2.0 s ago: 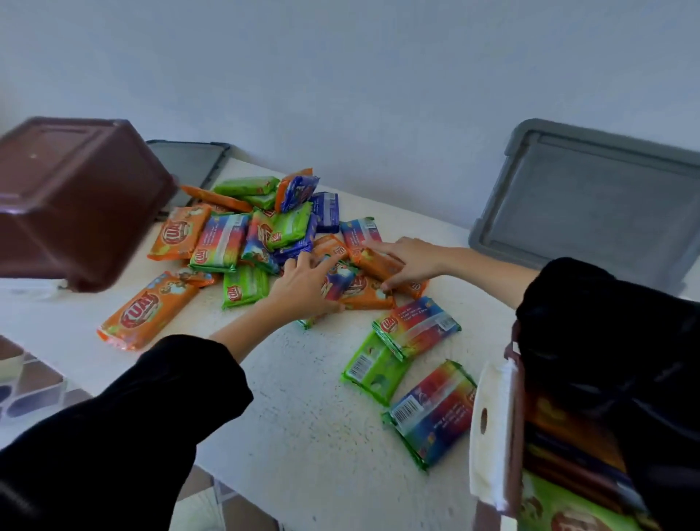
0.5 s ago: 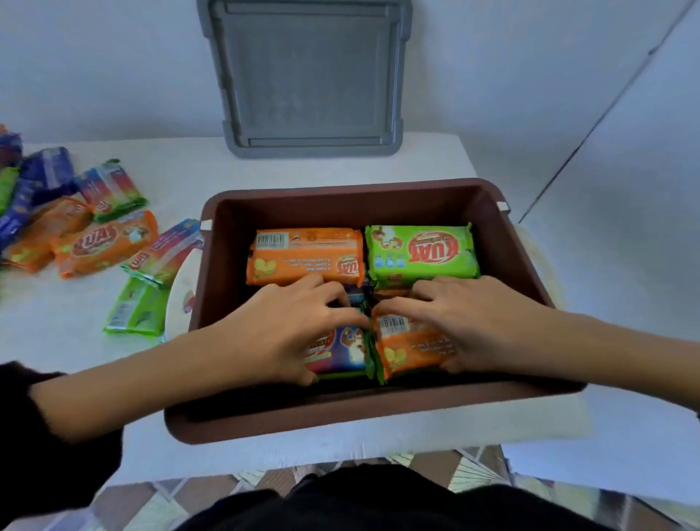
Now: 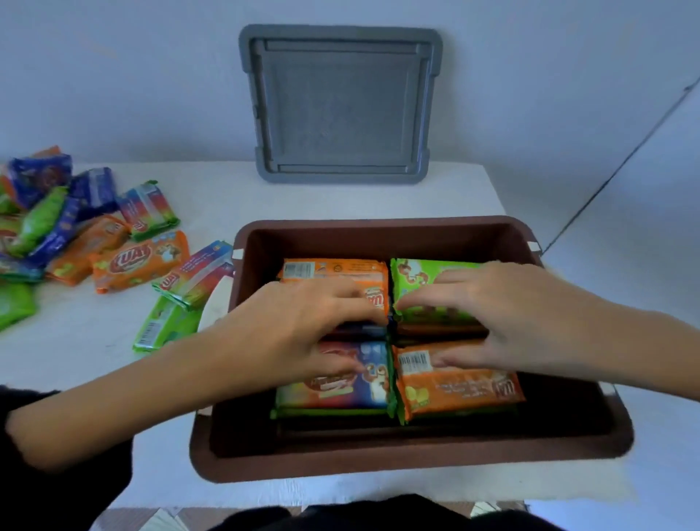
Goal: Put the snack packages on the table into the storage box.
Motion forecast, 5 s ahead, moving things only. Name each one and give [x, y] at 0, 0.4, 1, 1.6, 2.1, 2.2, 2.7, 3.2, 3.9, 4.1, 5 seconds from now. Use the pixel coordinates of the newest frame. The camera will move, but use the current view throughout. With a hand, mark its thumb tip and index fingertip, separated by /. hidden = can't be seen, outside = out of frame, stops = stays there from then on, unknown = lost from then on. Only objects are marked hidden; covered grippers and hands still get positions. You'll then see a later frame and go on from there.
rainbow snack package: outside outside outside outside outside outside [102, 187] [333, 352] [339, 384] [330, 381] hidden
orange snack package: [140, 261] [140, 261] [116, 259] [131, 265] [132, 258] [122, 234] [260, 185] [459, 347] [455, 378] [457, 379] hidden
left hand: [373, 368]/[395, 318] [126, 188]/[127, 157] outside outside outside outside [155, 227]/[180, 139] [333, 389]/[401, 324] [348, 418]/[408, 342] [362, 392]/[402, 331] [18, 263]/outside
right hand: [414, 361]/[369, 295] [202, 197]/[160, 136] [129, 290]/[91, 245] [149, 287]/[94, 251] [145, 281]/[95, 252] [135, 261]/[85, 224] [272, 229]/[198, 154] [456, 394]/[386, 297] [445, 402]/[378, 328] [425, 397]/[362, 313] [102, 214]/[80, 167]

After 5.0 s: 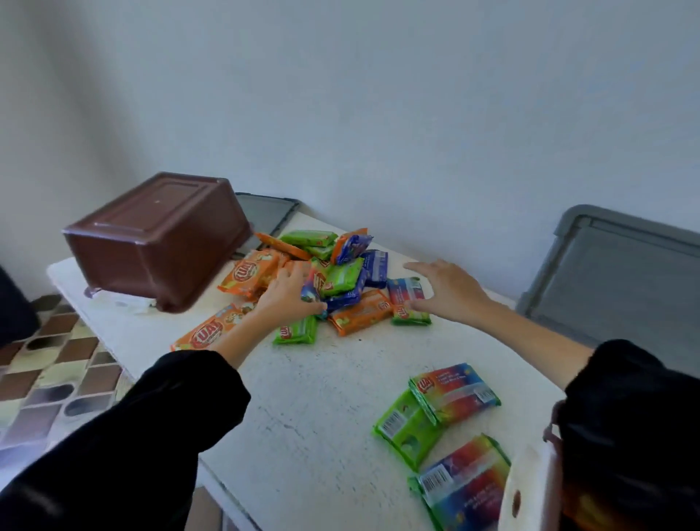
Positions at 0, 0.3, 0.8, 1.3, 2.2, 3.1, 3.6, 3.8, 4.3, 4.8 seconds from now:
rainbow snack package: [314, 282] [312, 283] [311, 292] [310, 295] [304, 302] [639, 430] outside outside outside outside
rainbow snack package: [408, 300] [405, 297] [421, 316] [418, 316] [426, 324] outside outside outside outside outside
left hand: [328, 305]/[306, 264] [320, 295]/[298, 264] [307, 293]/[295, 284] [323, 310]/[308, 274] [311, 325]/[302, 280] [656, 512]/[679, 386] outside outside outside outside
right hand: [402, 302]/[402, 260] [384, 308]/[387, 287] [411, 334]/[395, 290] [403, 328]/[395, 290] [410, 336]/[398, 294] outside outside outside outside outside

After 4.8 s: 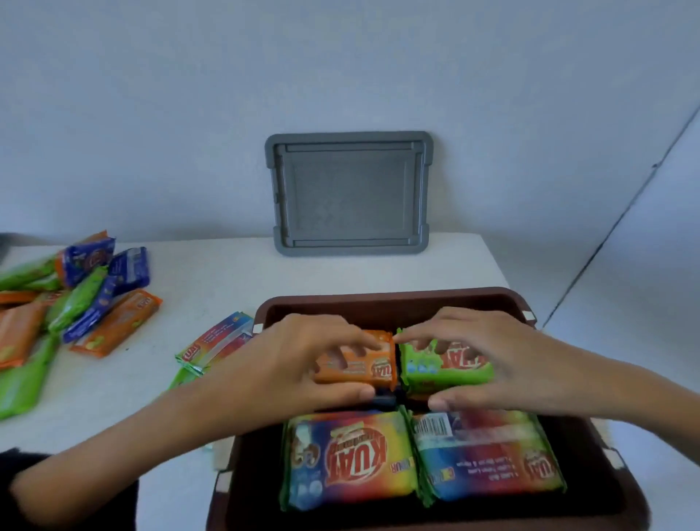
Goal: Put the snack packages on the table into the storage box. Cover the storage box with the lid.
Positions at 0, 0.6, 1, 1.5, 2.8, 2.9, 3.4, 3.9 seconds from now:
gray patterned box lid: [350, 194] [350, 194] [356, 207] [361, 152] [396, 339] [395, 336] [385, 334] [384, 336]
left hand: [381, 392]/[397, 342] [313, 215]/[289, 163] [317, 230]/[291, 168] [315, 194]/[282, 107] [330, 393]/[301, 336] [339, 395]/[308, 328] [340, 399]/[313, 330] [339, 399]/[313, 332]
right hand: [421, 407]/[383, 335] [386, 211]/[396, 157] [404, 239]/[403, 184] [429, 192]/[434, 130] [502, 413]/[513, 341] [500, 404]/[515, 339] [496, 397]/[528, 320] [486, 397]/[488, 336]

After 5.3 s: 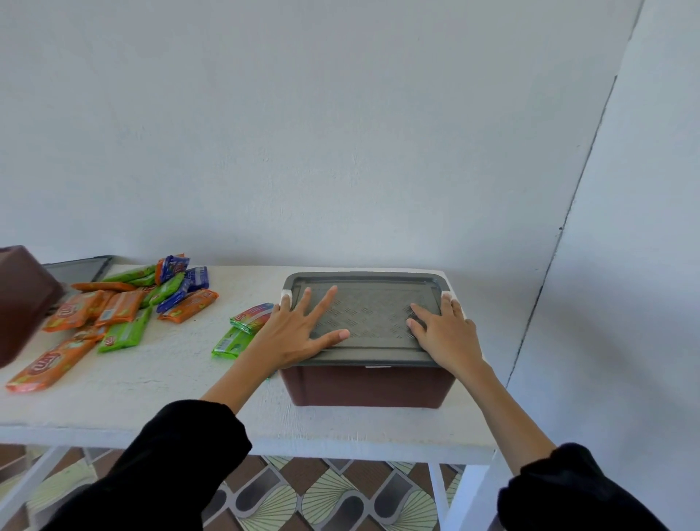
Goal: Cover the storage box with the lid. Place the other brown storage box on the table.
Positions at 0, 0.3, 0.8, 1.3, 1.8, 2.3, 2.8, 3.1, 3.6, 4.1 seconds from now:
gray patterned box lid: [369, 314] [368, 314] [368, 314] [368, 314] [373, 247] [374, 245] [376, 246] [375, 243] stops
brown storage box: [369, 372] [369, 372] [373, 375] [375, 395] [378, 320] [377, 301] [378, 292] [378, 284] [364, 270] [364, 270]
left hand: [344, 335]/[332, 283] [326, 320]/[312, 297] [317, 320]/[317, 297] [312, 300]/[312, 279] [336, 233]/[330, 223] [340, 236]/[336, 225] [343, 242]/[332, 230] [337, 248]/[330, 235] [287, 245]/[286, 237] [44, 285]/[48, 273]
right hand: [410, 315]/[413, 300] [410, 316]/[421, 300] [415, 321]/[414, 299] [427, 311]/[425, 279] [419, 251]/[420, 222] [412, 246]/[413, 225] [413, 244]/[416, 231] [416, 248]/[419, 237] [352, 244]/[352, 232] [142, 269]/[139, 255]

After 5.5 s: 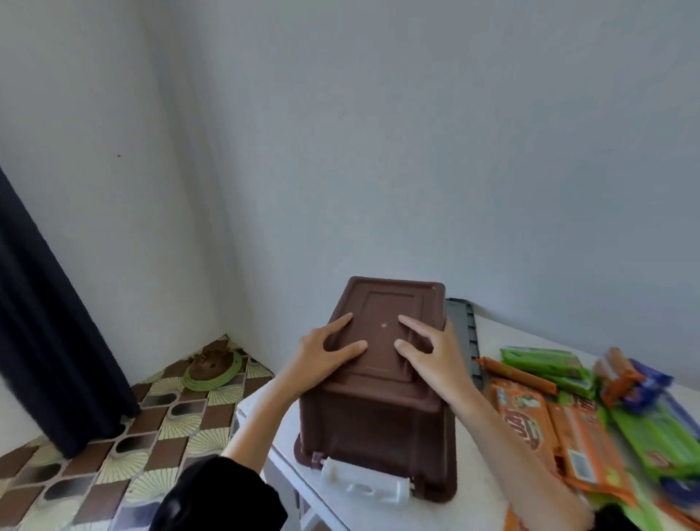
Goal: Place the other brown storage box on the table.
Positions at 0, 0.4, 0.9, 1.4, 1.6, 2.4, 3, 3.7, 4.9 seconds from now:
brown storage box: [381, 383] [447, 391] outside hidden hidden outside outside outside outside
left hand: [367, 342]/[354, 308] [429, 343]/[419, 293] outside unknown
right hand: [391, 339]/[394, 311] [469, 348]/[475, 309] outside unknown

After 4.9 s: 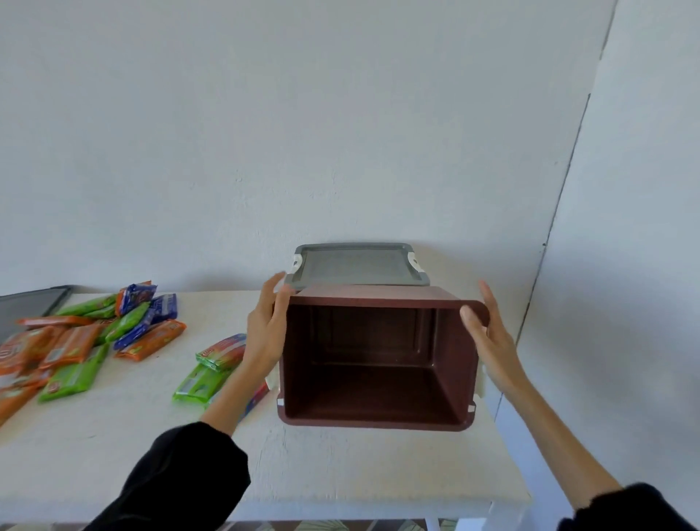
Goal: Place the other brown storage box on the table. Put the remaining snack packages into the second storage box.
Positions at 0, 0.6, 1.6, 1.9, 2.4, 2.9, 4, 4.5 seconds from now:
brown storage box: [378, 357] [376, 347] [376, 378] [376, 380] [386, 363] [386, 363] hidden hidden
left hand: [287, 283]/[290, 269] [304, 323]/[281, 281] [319, 339]/[302, 305] [314, 342]/[299, 311] [233, 334]/[238, 320] outside outside outside
right hand: [461, 303]/[476, 275] [450, 338]/[477, 299] [455, 340]/[453, 316] [457, 339]/[452, 319] [361, 319]/[357, 299] [39, 353]/[46, 333] outside/[2, 298] [3, 321]/[32, 301]

